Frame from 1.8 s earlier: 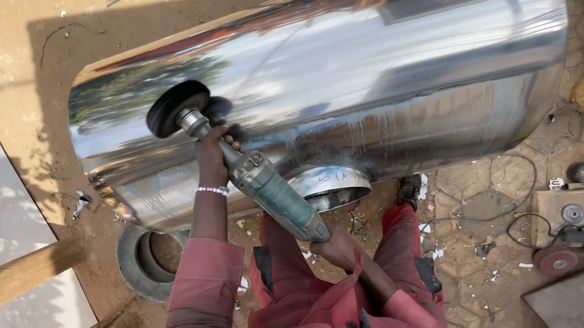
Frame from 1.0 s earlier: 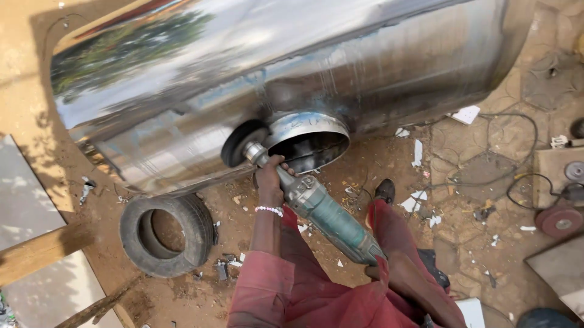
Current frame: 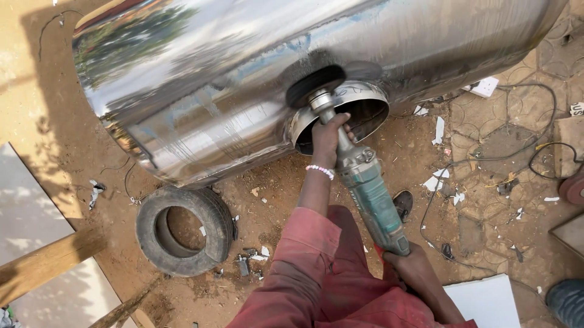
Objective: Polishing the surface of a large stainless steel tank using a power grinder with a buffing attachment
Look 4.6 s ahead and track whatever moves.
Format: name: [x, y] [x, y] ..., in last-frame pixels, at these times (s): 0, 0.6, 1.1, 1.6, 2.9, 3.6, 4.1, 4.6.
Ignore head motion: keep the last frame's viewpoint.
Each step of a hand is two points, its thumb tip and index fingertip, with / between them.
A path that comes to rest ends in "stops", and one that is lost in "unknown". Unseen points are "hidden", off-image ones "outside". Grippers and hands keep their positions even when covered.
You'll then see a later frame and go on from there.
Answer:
teal power grinder with black buffing wheel: [356, 166] [351, 166] [349, 171] [348, 190] [381, 151] [379, 181] [354, 169] [320, 174]
left hand: [350, 115]/[345, 119] [335, 125]/[331, 128] [331, 129]/[328, 133] [325, 162]/[323, 165] [377, 107]/[365, 106] [397, 143]/[383, 136] [374, 133]/[366, 126] [333, 141]/[324, 134]
right hand: [385, 255]/[390, 257] [399, 252]/[400, 249] [410, 247]/[413, 245] [423, 238]/[427, 232] [403, 243]/[409, 248] [345, 252]/[350, 257] [316, 227]/[318, 225] [313, 243]/[315, 239]

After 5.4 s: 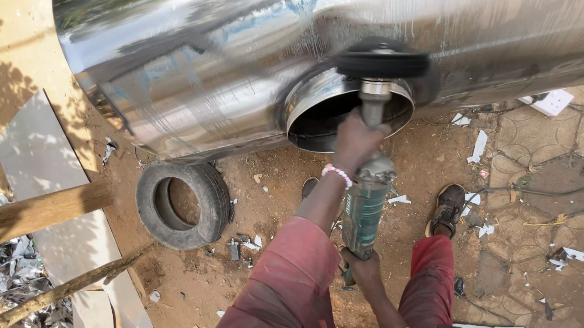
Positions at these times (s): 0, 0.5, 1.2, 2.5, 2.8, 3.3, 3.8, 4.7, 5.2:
teal power grinder with black buffing wheel: [373, 173] [342, 178] [331, 181] [455, 204] [417, 191] [352, 189] [381, 189] [352, 199] [329, 210]
left hand: [387, 129]/[373, 123] [335, 140]/[330, 141] [326, 133]/[319, 136] [473, 155]/[463, 150] [428, 135]/[413, 128] [347, 129]/[334, 133] [384, 131]/[366, 130] [338, 149]/[333, 151] [312, 174]/[308, 174]
right hand: [342, 250]/[347, 260] [379, 267]/[386, 270] [387, 289]/[390, 273] [428, 316]/[434, 312] [416, 307]/[428, 282] [398, 311]/[414, 311] [421, 296]/[429, 296] [410, 309]/[429, 306] [393, 300]/[400, 296]

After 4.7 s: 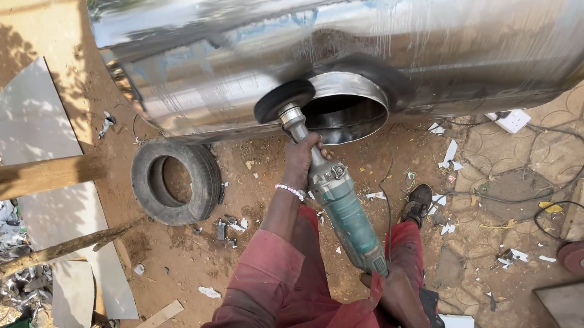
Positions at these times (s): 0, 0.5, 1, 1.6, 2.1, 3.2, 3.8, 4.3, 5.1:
teal power grinder with black buffing wheel: [328, 182] [309, 192] [372, 217] [389, 188] [375, 185] [314, 177] [343, 178] [388, 179] [385, 183]
left hand: [321, 139]/[317, 141] [298, 160]/[295, 160] [368, 166]/[358, 163] [406, 142]/[395, 136] [391, 138]/[382, 131] [305, 133]/[295, 133] [339, 129]/[330, 129] [399, 131]/[388, 124] [408, 119]/[402, 122]
right hand: [366, 278]/[381, 276] [354, 270]/[361, 268] [386, 264]/[397, 236] [358, 279]/[361, 276] [348, 280]/[357, 280] [348, 263]/[356, 264] [367, 275]/[369, 269] [374, 272]/[393, 253] [361, 293]/[367, 290]

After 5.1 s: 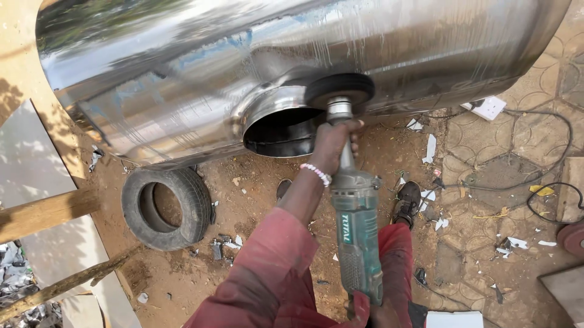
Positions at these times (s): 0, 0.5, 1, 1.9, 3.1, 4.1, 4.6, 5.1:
teal power grinder with black buffing wheel: [354, 190] [363, 195] [360, 198] [298, 189] [359, 180] [376, 195] [350, 183] [281, 195]
left hand: [363, 125]/[358, 129] [375, 131]/[367, 135] [365, 131]/[360, 135] [283, 127]/[279, 131] [354, 116]/[352, 121] [388, 133]/[386, 140] [350, 121]/[348, 124] [259, 148]/[256, 153]

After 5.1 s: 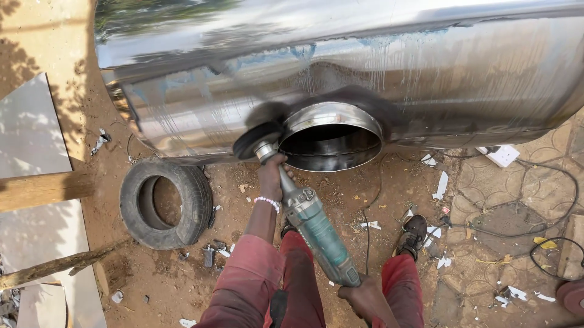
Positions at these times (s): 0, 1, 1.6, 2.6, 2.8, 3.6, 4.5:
teal power grinder with black buffing wheel: [303, 208] [370, 192] [358, 196] [322, 192] [316, 202] [343, 246] [363, 228]
left hand: [288, 158]/[285, 162] [376, 143]/[370, 144] [369, 149]/[364, 149] [322, 150]/[319, 156] [307, 159]/[308, 169] [333, 209]/[313, 195] [361, 193]/[351, 188]
right hand: [340, 293]/[345, 290] [362, 285]/[369, 293] [335, 281]/[340, 289] [336, 272]/[341, 277] [343, 274]/[351, 271] outside/[397, 315] [386, 322]/[392, 326]

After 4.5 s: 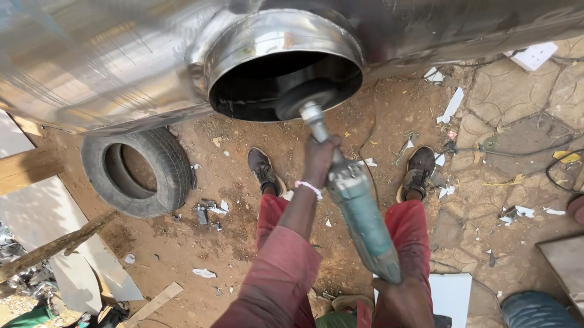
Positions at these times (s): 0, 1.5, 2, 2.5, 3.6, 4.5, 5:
teal power grinder with black buffing wheel: [347, 182] [386, 200] [371, 182] [358, 172] [322, 170] [342, 168] [316, 166]
left hand: [342, 140]/[329, 134] [386, 145]/[378, 135] [360, 140]/[352, 133] [352, 126]/[345, 125] [317, 130]/[310, 128] [342, 126]/[341, 127] [313, 129]/[305, 124]

